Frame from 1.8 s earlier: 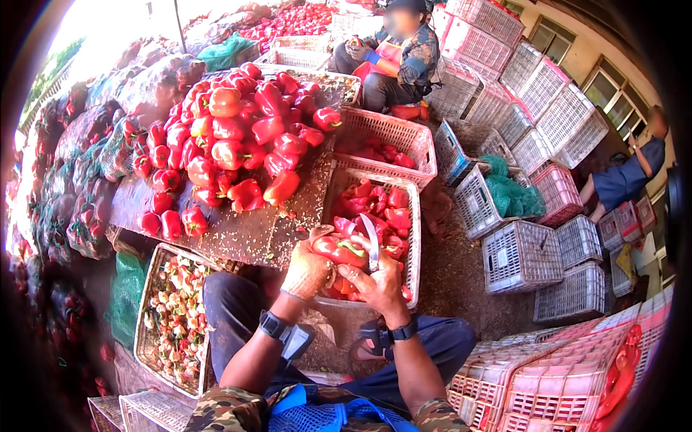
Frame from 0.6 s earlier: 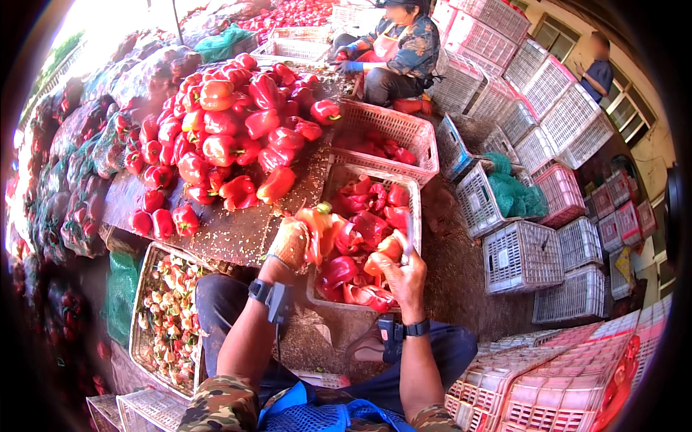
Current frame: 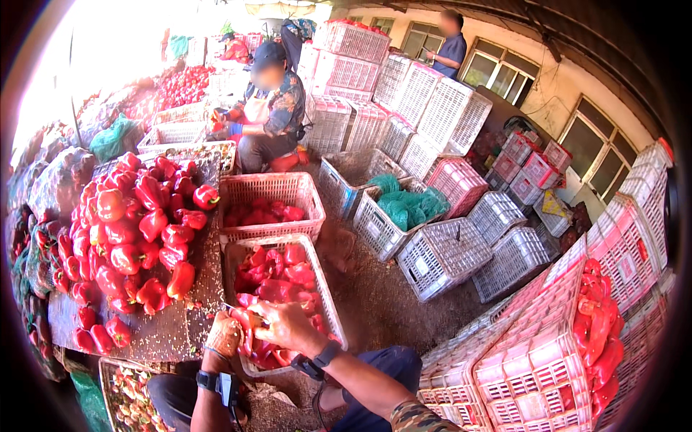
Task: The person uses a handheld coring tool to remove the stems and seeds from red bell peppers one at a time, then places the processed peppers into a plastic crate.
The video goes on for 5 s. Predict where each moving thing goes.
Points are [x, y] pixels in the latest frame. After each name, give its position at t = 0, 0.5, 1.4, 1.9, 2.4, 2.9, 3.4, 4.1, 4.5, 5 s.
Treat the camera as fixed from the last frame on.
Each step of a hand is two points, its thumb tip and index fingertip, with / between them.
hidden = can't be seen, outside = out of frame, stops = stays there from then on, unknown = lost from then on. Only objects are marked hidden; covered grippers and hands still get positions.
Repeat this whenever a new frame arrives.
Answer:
curved coring knife: hidden hidden [302, 281] [207, 299] [246, 300] [265, 303] [234, 304] [243, 300] [246, 307] [271, 307]
red-orange bell pepper: [247, 324] [250, 319] [264, 299] hidden hidden hidden hidden hidden hidden hidden
long orange-red bell pepper: [181, 280] [181, 280] [181, 280] [181, 280] [181, 280] [188, 273] [220, 312] [232, 332] [233, 328] [250, 339]
left hand: [244, 327]/[246, 320] [243, 317]/[245, 315] [257, 300]/[254, 301] [208, 309]/[207, 308] [170, 290]/[162, 282] [172, 280]/[170, 279] [214, 315]/[212, 298] [221, 327]/[221, 312] [241, 332]/[225, 316] [236, 333]/[236, 325]
right hand: [255, 328]/[250, 304] [267, 303]/[268, 290] [280, 309]/[278, 293] [207, 329]/[202, 303] [240, 320]/[239, 321] [254, 320]/[250, 327] [236, 321]/[238, 334] [228, 339]/[231, 303] [233, 341]/[234, 313] [256, 339]/[252, 324]

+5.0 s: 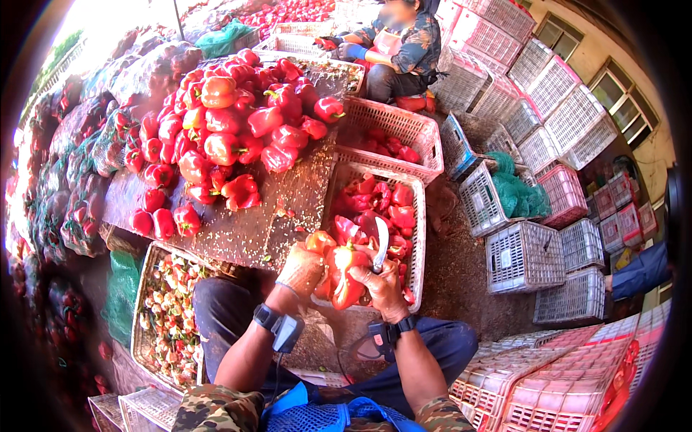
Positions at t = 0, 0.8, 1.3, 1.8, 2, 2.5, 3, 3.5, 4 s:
curved coring knife: [381, 243] [401, 230] [401, 228] [379, 226] [371, 225] [396, 240] [410, 218] [316, 224] [329, 242]
long orange-red bell pepper: [342, 268] [362, 246] [370, 247] [367, 240] [364, 241] [369, 226] stops
left hand: [330, 257]/[333, 248] [318, 200]/[318, 195] [364, 245]/[367, 233] [359, 283]/[351, 277] [359, 281]/[351, 278] [349, 286]/[344, 287] [378, 237]/[373, 229] [176, 261]/[176, 254] [200, 211]/[194, 207]
right hand: [352, 271]/[352, 253] [388, 253]/[396, 242] [389, 248]/[397, 231] [372, 253]/[370, 235] [374, 246]/[374, 233] [408, 240]/[412, 228] [386, 239]/[392, 219] [308, 251]/[308, 230] [320, 265]/[320, 250]

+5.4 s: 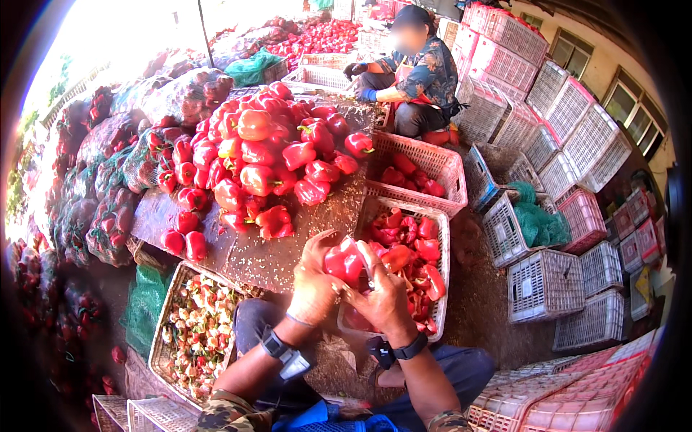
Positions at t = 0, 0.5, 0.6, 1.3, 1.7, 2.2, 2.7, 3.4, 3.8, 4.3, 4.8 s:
curved coring knife: [368, 265] [381, 266] [378, 266] [380, 289] [375, 281] [373, 287] [392, 275] [417, 267] [424, 271] [372, 267] [318, 244]
small red bell pepper: [346, 264] [333, 271] [330, 270] [345, 283] [336, 268] [344, 254] [370, 275] [378, 286] [388, 280] [353, 279] [267, 252]
left hand: [345, 276]/[332, 235] [336, 265]/[329, 250] [332, 261]/[328, 249] [354, 295]/[331, 252] [343, 276]/[328, 239] [342, 274]/[343, 232] [362, 277]/[361, 250] [370, 280]/[375, 270] [376, 276]/[377, 264] [346, 262]/[355, 265] [271, 247]/[275, 243]
right hand: [342, 287]/[365, 242] [359, 286]/[368, 266] [364, 286]/[363, 278] [348, 305]/[368, 266] [365, 295]/[366, 285] [362, 304]/[370, 292] [365, 298]/[380, 255] [390, 293]/[390, 276] [395, 293]/[401, 275] [374, 288]/[379, 268] [314, 260]/[320, 245]

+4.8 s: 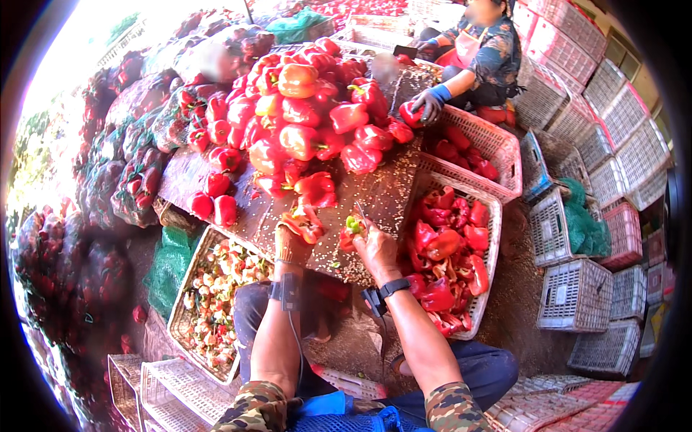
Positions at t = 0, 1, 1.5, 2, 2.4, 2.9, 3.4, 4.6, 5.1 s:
curved coring knife: [361, 218] [353, 253] [357, 250] [375, 233] [400, 222] [476, 226] [434, 218] [351, 220] [385, 207]
small red bell pepper: [304, 224] [353, 249] [358, 245] [371, 236] [372, 238] [383, 240] [352, 232] [356, 229] [351, 224]
left hand: [309, 218]/[314, 213] [366, 267]/[373, 248] [372, 253]/[373, 243] [383, 243]/[380, 231] [373, 231]/[373, 226] [374, 222]/[383, 225] [397, 237]/[406, 222] [357, 230]/[356, 228] [343, 225]/[341, 214]
right hand: [356, 235]/[364, 218] [367, 266]/[362, 239] [370, 264]/[373, 241] [386, 250]/[387, 236] [395, 244]/[396, 238] [453, 238]/[458, 229] [414, 242]/[417, 231] [367, 240]/[361, 227] [375, 224]/[382, 210]

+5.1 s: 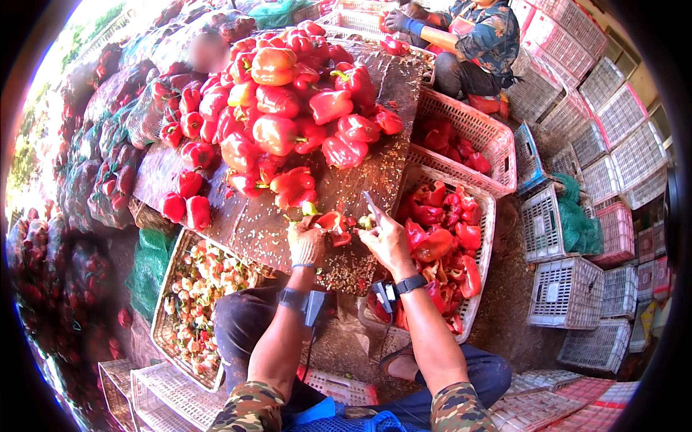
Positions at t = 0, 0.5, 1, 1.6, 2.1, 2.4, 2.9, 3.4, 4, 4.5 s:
curved coring knife: [372, 207] [346, 209] [358, 195] [484, 213] [381, 214] [353, 209] [318, 205] [377, 231] [378, 233] [468, 231]
small red bell pepper: [334, 226] [333, 231] [331, 218] [449, 238] [435, 245] [435, 245] [435, 245] [435, 245] [435, 245] hidden
lobed red bell pepper: [293, 188] [293, 188] [293, 188] [293, 188] [293, 188] [293, 188] [293, 188] [298, 193] [311, 191] [431, 189]
left hand: [325, 227]/[324, 214] [331, 243]/[326, 207] [321, 231]/[312, 200] [306, 230]/[299, 197] [358, 243]/[366, 228] [343, 236]/[348, 228] [270, 217]/[273, 200] [299, 183]/[299, 175] [312, 192]/[324, 206] [412, 195]/[411, 193]
right hand: [361, 226]/[368, 210] [342, 233]/[341, 219] [348, 218]/[342, 203] [463, 235]/[461, 222] [384, 236]/[386, 225] [355, 232]/[356, 230] [309, 235]/[309, 231] [363, 256]/[361, 248] [349, 259]/[364, 226] [442, 245]/[444, 236]

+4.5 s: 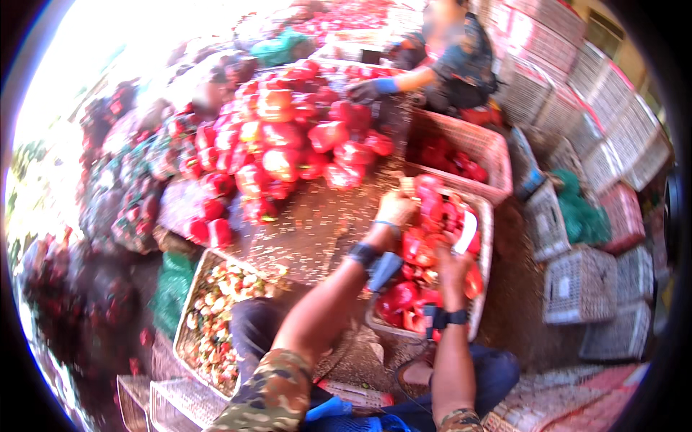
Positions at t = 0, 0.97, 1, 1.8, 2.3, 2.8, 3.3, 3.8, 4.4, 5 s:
curved coring knife: [466, 233] [404, 255] [400, 255] [368, 251] [398, 249] [403, 246] [401, 258] [412, 257] [459, 253] [404, 242]
red bell pepper with green stem: [257, 210] [279, 214] [278, 215] [342, 252] [363, 270] [370, 262] [374, 279] [387, 283] [373, 267] [401, 267]
left hand: [413, 206]/[412, 205] [289, 220]/[290, 205] [287, 222]/[288, 206] [345, 243]/[352, 227] [364, 256]/[371, 252] [384, 268]/[369, 247] [384, 282]/[375, 261] [390, 280]/[390, 265] [387, 271]/[389, 263] [397, 272]/[403, 256]
right hand: [442, 248]/[445, 241] [384, 272]/[388, 265] [382, 271]/[384, 265] [366, 268]/[357, 283] [384, 272]/[391, 243] [375, 274]/[388, 250] [381, 282]/[387, 263] [400, 281]/[406, 258] [434, 268]/[429, 262] [403, 274]/[409, 241]

